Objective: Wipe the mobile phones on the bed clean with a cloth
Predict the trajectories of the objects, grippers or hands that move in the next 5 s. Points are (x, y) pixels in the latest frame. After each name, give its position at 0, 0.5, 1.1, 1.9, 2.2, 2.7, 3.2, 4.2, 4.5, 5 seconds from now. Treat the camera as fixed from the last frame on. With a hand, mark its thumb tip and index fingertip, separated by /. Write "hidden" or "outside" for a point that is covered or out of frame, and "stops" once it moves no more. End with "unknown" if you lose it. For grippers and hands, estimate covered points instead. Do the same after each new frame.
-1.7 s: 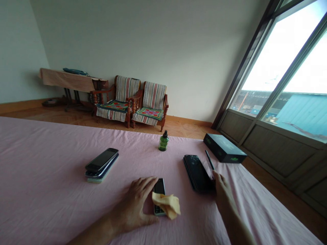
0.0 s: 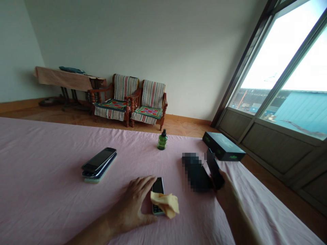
black tablet: hidden (217, 164) (203, 173) (203, 178) (200, 176) (200, 172) (199, 169) stops
yellow cleaning cloth: (166, 203) (166, 203) (166, 203) (166, 203) (166, 203) (166, 203) (166, 203) (166, 203) (156, 208) (155, 182)

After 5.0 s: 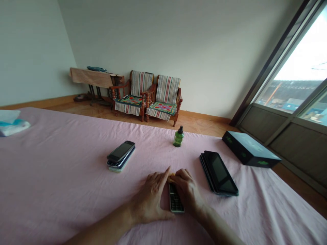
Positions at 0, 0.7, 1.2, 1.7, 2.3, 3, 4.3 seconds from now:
yellow cleaning cloth: (172, 178) (170, 179) (169, 196) (180, 203) (178, 201) (173, 202) (181, 200)
right hand: (173, 181)/(166, 181) (172, 177)/(167, 182) (174, 201)/(166, 205) (186, 212)/(175, 204) (183, 206)/(177, 210) (181, 206)/(174, 210) (189, 203)/(182, 207)

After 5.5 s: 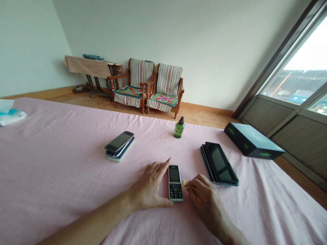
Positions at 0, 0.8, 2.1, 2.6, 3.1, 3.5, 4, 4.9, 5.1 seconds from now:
yellow cleaning cloth: (185, 184) (179, 191) (178, 190) (179, 191) (180, 196) (178, 194) (180, 193) (184, 187) (181, 184)
left hand: (173, 208)/(173, 158) (172, 208)/(173, 160) (172, 207)/(173, 160) (172, 209)/(174, 161) (172, 209)/(174, 161) (172, 209)/(174, 161) (172, 209)/(174, 161) (174, 210)/(175, 167) (174, 210)/(175, 166)
right hand: (190, 189)/(185, 195) (186, 195)/(177, 197) (181, 197)/(176, 200) (185, 195)/(179, 204) (188, 199)/(178, 205) (187, 198)/(177, 202) (188, 197)/(177, 200) (190, 191)/(180, 188) (186, 188)/(177, 188)

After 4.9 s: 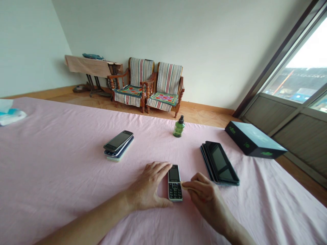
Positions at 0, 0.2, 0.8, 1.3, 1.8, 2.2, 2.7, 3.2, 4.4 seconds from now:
yellow cleaning cloth: (183, 186) (181, 184) (180, 184) (181, 187) (181, 185) (181, 193) stops
right hand: (190, 191)/(179, 188) (185, 188)/(177, 188) (183, 189)/(176, 188) (185, 192)/(176, 191) (186, 187)/(179, 189) (187, 195)/(180, 200) (185, 192)/(178, 194) (187, 196)/(180, 200) (184, 196)/(177, 199)

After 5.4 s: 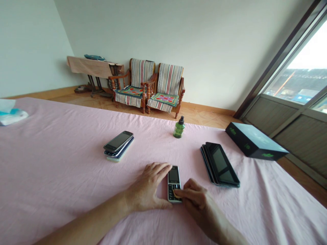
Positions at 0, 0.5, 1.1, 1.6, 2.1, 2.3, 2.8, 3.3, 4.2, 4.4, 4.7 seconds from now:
yellow cleaning cloth: (176, 193) (176, 197) (174, 196) (173, 196) (169, 192) (169, 190) (169, 193) (180, 197) (179, 199) (176, 199) (183, 196)
right hand: (184, 199)/(172, 199) (185, 202)/(173, 200) (182, 204)/(170, 204) (181, 201)/(170, 203) (180, 198)/(166, 196) (180, 196)/(166, 194) (178, 200)/(165, 200) (191, 208)/(177, 210) (188, 206)/(176, 210) (186, 208)/(174, 211) (193, 203)/(181, 207)

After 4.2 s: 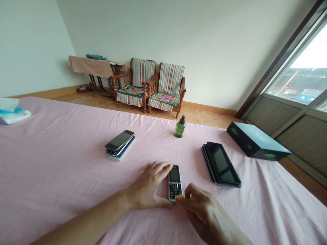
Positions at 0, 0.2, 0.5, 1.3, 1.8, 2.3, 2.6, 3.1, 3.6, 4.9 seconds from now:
yellow cleaning cloth: (179, 197) (176, 198) (184, 195) (174, 184) (172, 184) (172, 183) (175, 183) (176, 182) (176, 184) (173, 193)
right hand: (188, 205)/(177, 208) (186, 207)/(175, 209) (194, 202)/(181, 206) (183, 190)/(171, 188) (181, 191)/(168, 188) (182, 192)/(168, 187) (185, 192)/(173, 192) (184, 190)/(172, 186) (186, 193)/(173, 190) (185, 200)/(170, 198)

